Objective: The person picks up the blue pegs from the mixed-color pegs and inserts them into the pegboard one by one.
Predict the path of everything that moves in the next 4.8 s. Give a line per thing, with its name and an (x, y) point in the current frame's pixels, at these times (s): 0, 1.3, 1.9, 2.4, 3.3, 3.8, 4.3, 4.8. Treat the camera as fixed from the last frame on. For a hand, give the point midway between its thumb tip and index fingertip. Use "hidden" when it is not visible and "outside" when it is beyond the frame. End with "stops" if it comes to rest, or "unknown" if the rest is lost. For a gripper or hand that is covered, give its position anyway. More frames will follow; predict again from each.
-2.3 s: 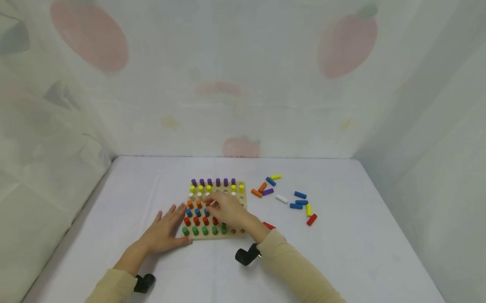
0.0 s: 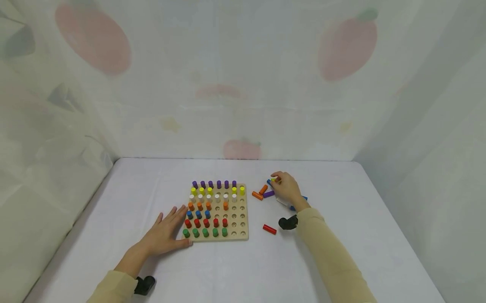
blue peg: (270, 183) (270, 183) (271, 183) (270, 181) (263, 180) (257, 182) (249, 188) (240, 192)
right hand: (266, 180) (265, 185) (266, 184) (265, 183) (259, 182) (251, 183) (242, 189) (233, 194)

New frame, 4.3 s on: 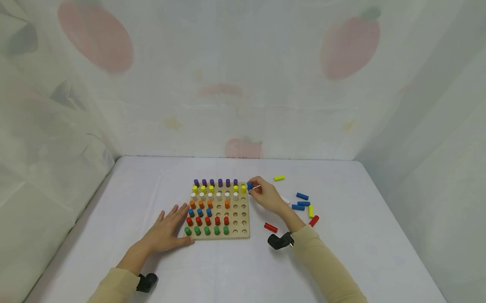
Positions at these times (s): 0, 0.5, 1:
blue peg: (250, 187) (242, 191) (232, 198)
right hand: (243, 188) (235, 192) (225, 200)

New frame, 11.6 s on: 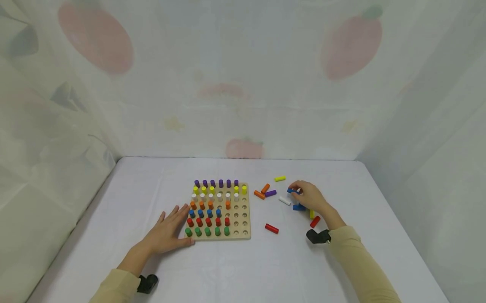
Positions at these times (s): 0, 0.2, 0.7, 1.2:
blue peg: (291, 190) (288, 190) (280, 190) hidden
right hand: (285, 192) (282, 192) (273, 192) unknown

